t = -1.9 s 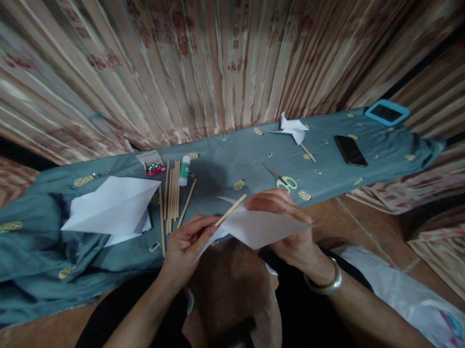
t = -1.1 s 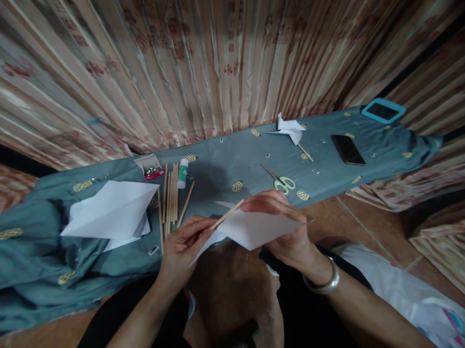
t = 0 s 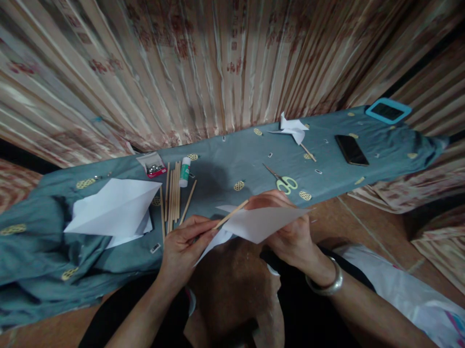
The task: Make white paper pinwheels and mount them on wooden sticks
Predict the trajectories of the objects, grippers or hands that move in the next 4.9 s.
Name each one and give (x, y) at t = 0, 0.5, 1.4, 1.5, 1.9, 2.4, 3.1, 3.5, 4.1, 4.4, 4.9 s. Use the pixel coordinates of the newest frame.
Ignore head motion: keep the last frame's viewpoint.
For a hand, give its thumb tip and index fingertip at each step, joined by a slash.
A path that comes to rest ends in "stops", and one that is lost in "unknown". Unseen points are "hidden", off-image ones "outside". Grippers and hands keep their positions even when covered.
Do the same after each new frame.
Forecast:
white paper pinwheel: (251, 225) (239, 215) (248, 222) (248, 223) (247, 222) (247, 222) (248, 224) (247, 225) (250, 227) stops
left hand: (217, 229)/(222, 225) (215, 235)/(216, 244) (221, 232)/(223, 242) (221, 231)/(218, 249) (220, 230)/(217, 248) (218, 231)/(225, 231) (224, 232)/(225, 229) (225, 230)/(223, 227) stops
right hand: (255, 216)/(245, 213) (249, 207)/(244, 211) (254, 215)/(245, 212) (254, 216)/(244, 213) (253, 215)/(245, 212) (252, 215)/(245, 214) (254, 215)/(246, 212) (254, 216)/(245, 213) stops

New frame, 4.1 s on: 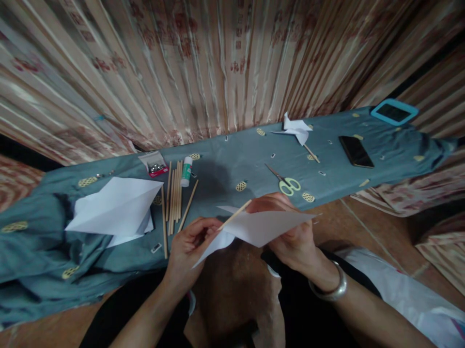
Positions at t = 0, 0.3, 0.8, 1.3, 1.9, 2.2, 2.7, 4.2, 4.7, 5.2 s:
white paper pinwheel: (252, 229) (254, 230) (255, 231) (255, 230) (256, 228) (249, 218) (241, 206) (259, 226) (256, 221) (249, 207)
wooden stick: (230, 219) (230, 221) (230, 221) (229, 221) (229, 222) (230, 220) (218, 221) (236, 219) (236, 219) (223, 222)
right hand: (258, 221)/(248, 214) (257, 221)/(249, 216) (257, 222)/(249, 215) (262, 221)/(249, 216) (260, 220)/(249, 216) (258, 216)/(251, 216) (243, 207)/(244, 207) (266, 218)/(255, 216) (266, 217)/(255, 219) (251, 207)/(250, 205)

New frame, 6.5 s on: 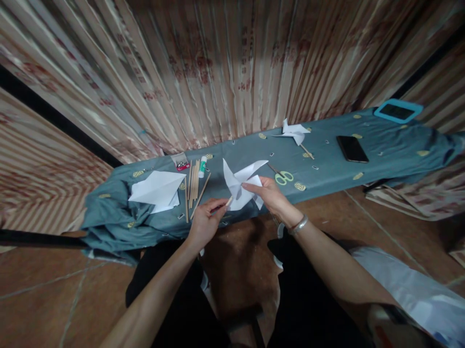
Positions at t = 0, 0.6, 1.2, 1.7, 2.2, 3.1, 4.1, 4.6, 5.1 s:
white paper pinwheel: (242, 185) (238, 191) (237, 196) (234, 201) stops
wooden stick: (229, 202) (225, 208) hidden hidden (228, 240) (233, 236) stops
left hand: (228, 207)/(232, 202) (225, 213)/(228, 209) (227, 223)/(228, 211) (232, 230)/(232, 219) (233, 228)/(230, 220) (235, 220)/(234, 218) (234, 220)/(235, 220) stops
right hand: (241, 186)/(242, 184) (239, 193)/(239, 190) (238, 196)/(238, 193) (233, 204)/(235, 200) (232, 203)/(235, 202) (235, 201)/(238, 197) stops

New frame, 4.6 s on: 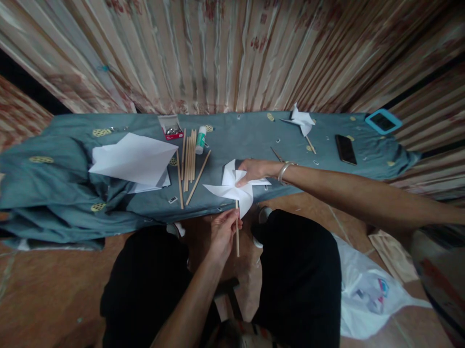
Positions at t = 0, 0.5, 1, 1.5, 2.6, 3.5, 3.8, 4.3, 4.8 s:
white paper pinwheel: (235, 187) (236, 185) (235, 186) (235, 186) (234, 185) (235, 182) (236, 182) (237, 163) (246, 132)
wooden stick: (238, 227) (241, 225) (244, 228) (247, 225) (248, 225) (246, 225) (245, 224) (245, 215) (249, 186)
left hand: (242, 210)/(239, 210) (244, 209)/(241, 211) (245, 209)/(243, 210) (248, 208)/(245, 210) (246, 210)/(245, 211) (251, 220)/(246, 215) (251, 219)/(246, 214) (252, 208)/(244, 203) (257, 180)/(249, 176)
right hand: (237, 188)/(240, 184) (237, 188)/(240, 185) (236, 188)/(239, 186) (235, 188)/(239, 186) (236, 187)/(239, 185) (233, 184)/(242, 184) (235, 174)/(248, 178) (283, 130)/(271, 143) (292, 133)/(283, 141)

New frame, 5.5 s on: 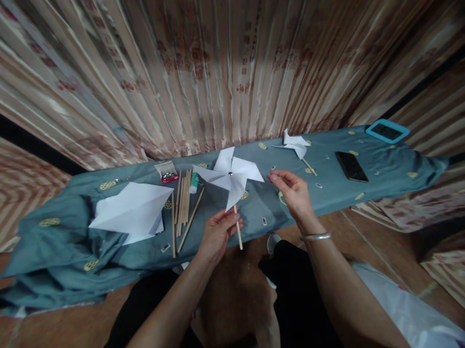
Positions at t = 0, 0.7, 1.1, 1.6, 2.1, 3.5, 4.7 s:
white paper pinwheel: (230, 173) (213, 164) (216, 165) (217, 164) (233, 171) (226, 169) (228, 169)
wooden stick: (238, 222) (225, 212) (224, 213) (226, 210) (234, 220) (231, 212) (232, 219)
left hand: (243, 215)/(238, 210) (229, 205)/(223, 200) (229, 206)/(224, 201) (231, 209)/(226, 204) (240, 220)/(235, 215) (237, 215)/(231, 210) (237, 216)/(232, 211)
right hand: (270, 175)/(270, 174) (226, 231)/(230, 238) (224, 232)/(230, 239) (242, 206)/(244, 213) (268, 177)/(266, 173) (244, 189)/(248, 201) (234, 197)/(239, 210)

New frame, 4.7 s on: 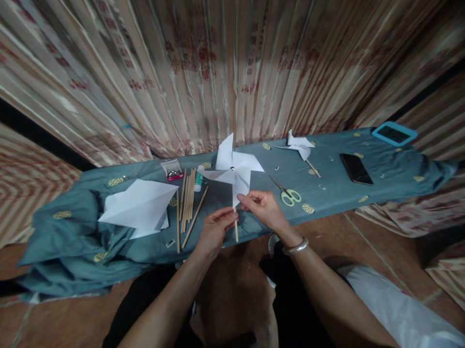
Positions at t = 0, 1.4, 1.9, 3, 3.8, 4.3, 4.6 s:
white paper pinwheel: (232, 168) (238, 172) (234, 169) (231, 166) (233, 167) (240, 172) (241, 173)
right hand: (238, 196)/(242, 208) (266, 181)/(267, 184) (256, 186)/(260, 191) (243, 192)/(243, 197) (237, 196)/(239, 203) (279, 172)/(278, 174) (272, 178)/(272, 181)

